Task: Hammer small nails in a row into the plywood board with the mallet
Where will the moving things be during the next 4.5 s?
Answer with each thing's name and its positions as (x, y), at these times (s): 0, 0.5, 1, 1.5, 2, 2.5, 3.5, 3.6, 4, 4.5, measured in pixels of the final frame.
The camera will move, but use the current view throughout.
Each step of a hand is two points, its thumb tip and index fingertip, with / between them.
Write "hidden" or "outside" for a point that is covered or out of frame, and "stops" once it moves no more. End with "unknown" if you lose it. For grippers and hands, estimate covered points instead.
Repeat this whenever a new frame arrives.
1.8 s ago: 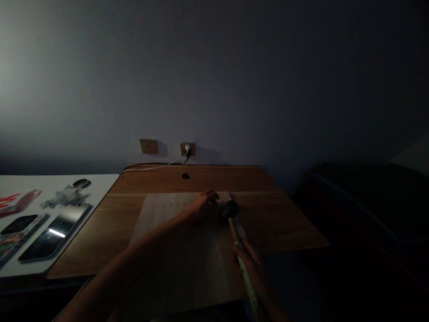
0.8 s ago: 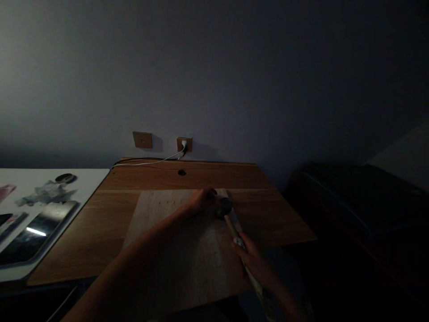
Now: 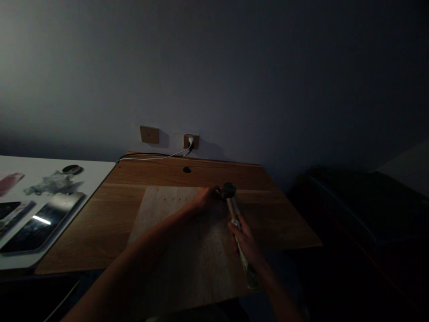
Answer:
black rubber mallet with pale handle: (236, 223) (238, 225) (238, 230) (238, 231) (238, 230) (225, 224) (224, 225) (228, 223) (233, 222) (233, 222)
left hand: (216, 201)/(221, 194) (215, 200)/(220, 193) (197, 220)/(200, 218) (206, 197)/(212, 195) (207, 200)/(212, 198) (207, 199)/(212, 193) (207, 199)/(213, 192) (207, 200)/(213, 191) (203, 213)/(205, 210) (201, 200)/(207, 200)
right hand: (228, 221)/(227, 220) (231, 223)/(231, 222) (231, 227)/(231, 227) (231, 227)/(232, 227) (231, 228)/(232, 227) (222, 224)/(219, 223) (220, 225)/(221, 231) (224, 223)/(224, 228) (230, 219)/(228, 221) (230, 220)/(227, 223)

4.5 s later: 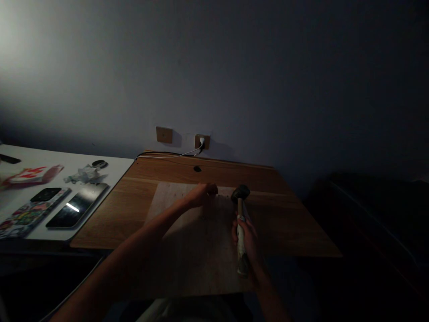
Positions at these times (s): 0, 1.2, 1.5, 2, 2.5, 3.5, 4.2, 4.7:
black rubber mallet with pale handle: (241, 221) (224, 223) (222, 224) (223, 223) (235, 234) (236, 239) (216, 217) (216, 218)
left hand: (210, 198)/(215, 198) (210, 196)/(213, 189) (209, 197)/(214, 189) (209, 197)/(214, 190) (199, 220)/(206, 215) (199, 197)/(203, 196) (201, 197)/(205, 189) (201, 196)/(205, 188)
right hand: (237, 218)/(235, 222) (219, 225)/(217, 222) (217, 226)/(216, 225) (218, 225)/(218, 226) (230, 235)/(228, 231) (231, 240)/(230, 236) (211, 216)/(213, 219) (210, 218)/(212, 222)

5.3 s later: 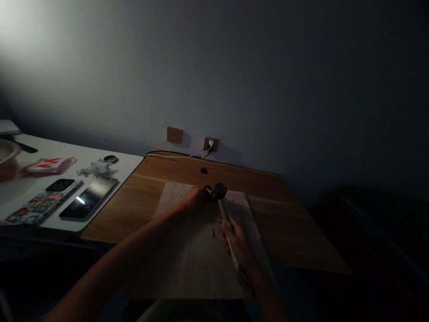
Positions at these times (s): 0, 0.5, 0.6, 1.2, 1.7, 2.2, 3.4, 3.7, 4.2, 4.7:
black rubber mallet with pale handle: (226, 223) (242, 242) (242, 242) (241, 241) (240, 241) (240, 242) (215, 219) (215, 220) (234, 235) (237, 240)
left hand: (206, 199)/(212, 191) (218, 221)/(223, 214) (219, 223)/(226, 219) (196, 195)/(203, 195) (197, 195)/(202, 196) (196, 196)/(201, 196) (201, 197)/(205, 189) (201, 197)/(205, 190) (206, 208)/(210, 205) (209, 215)/(212, 219)
right hand: (221, 222)/(222, 226) (235, 241)/(235, 242) (235, 241)/(235, 238) (235, 241)/(234, 243) (235, 241)/(235, 239) (235, 241)/(235, 238) (211, 218)/(213, 224) (211, 219)/(212, 224) (228, 235)/(230, 238) (233, 239)/(233, 241)

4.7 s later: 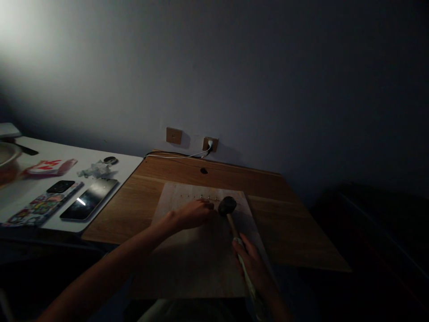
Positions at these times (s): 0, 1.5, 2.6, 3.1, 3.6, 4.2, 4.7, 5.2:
black rubber mallet with pale handle: (237, 239) (235, 238) (210, 218) (234, 232) (234, 236) (235, 236) (223, 230) (207, 217)
small nail: (212, 220) (212, 220) hidden hidden hidden (190, 192) stops
left hand: (208, 215)/(212, 219) (191, 196)/(196, 195) (193, 198)/(197, 189) (205, 211)/(211, 205) (196, 207)/(200, 212) (186, 195)/(195, 190) stops
right hand: (232, 238)/(233, 241) (229, 238)/(229, 241) (204, 217)/(207, 224) (228, 232)/(230, 237) (229, 236)/(230, 240) (230, 236)/(230, 240) (219, 229)/(218, 233) (201, 215)/(204, 222)

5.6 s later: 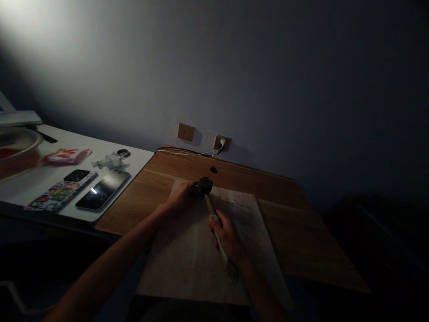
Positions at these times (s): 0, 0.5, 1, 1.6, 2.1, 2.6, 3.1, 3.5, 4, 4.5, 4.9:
black rubber mallet with pale handle: (214, 217) (219, 221) (242, 239) (242, 240) (242, 240) (241, 239) (212, 218) (207, 217) (219, 235) (223, 244) (213, 233)
left hand: (195, 195)/(201, 189) (195, 195)/(201, 187) (223, 238)/(223, 241) (187, 192)/(193, 191) (186, 194)/(192, 191) (188, 194)/(193, 194) (188, 194)/(194, 183) stops
right hand: (208, 217)/(211, 223) (215, 221)/(217, 227) (237, 240)/(237, 234) (238, 240)/(236, 241) (238, 240)/(235, 237) (237, 237)/(235, 237) (208, 217)/(208, 223) (201, 216)/(203, 221) (217, 230)/(212, 227) (225, 243)/(217, 240) (226, 253)/(224, 240)

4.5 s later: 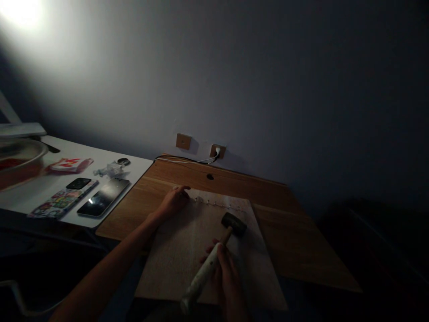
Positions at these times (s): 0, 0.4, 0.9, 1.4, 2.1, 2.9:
black rubber mallet with pale handle: (219, 247) (210, 236) stops
plywood board: (208, 239) (208, 239) (207, 242) (176, 215) (174, 214) (217, 248)
left hand: (185, 200)/(191, 190) (184, 199)/(189, 190) (159, 300)/(178, 267) (130, 234)/(131, 222) (126, 216)/(137, 207) (175, 241)/(179, 234)
right hand: (221, 245)/(214, 244) (222, 255)/(220, 244) (252, 259)/(250, 250) (212, 234)/(216, 223) (206, 232)/(205, 223) (267, 259)/(267, 250)

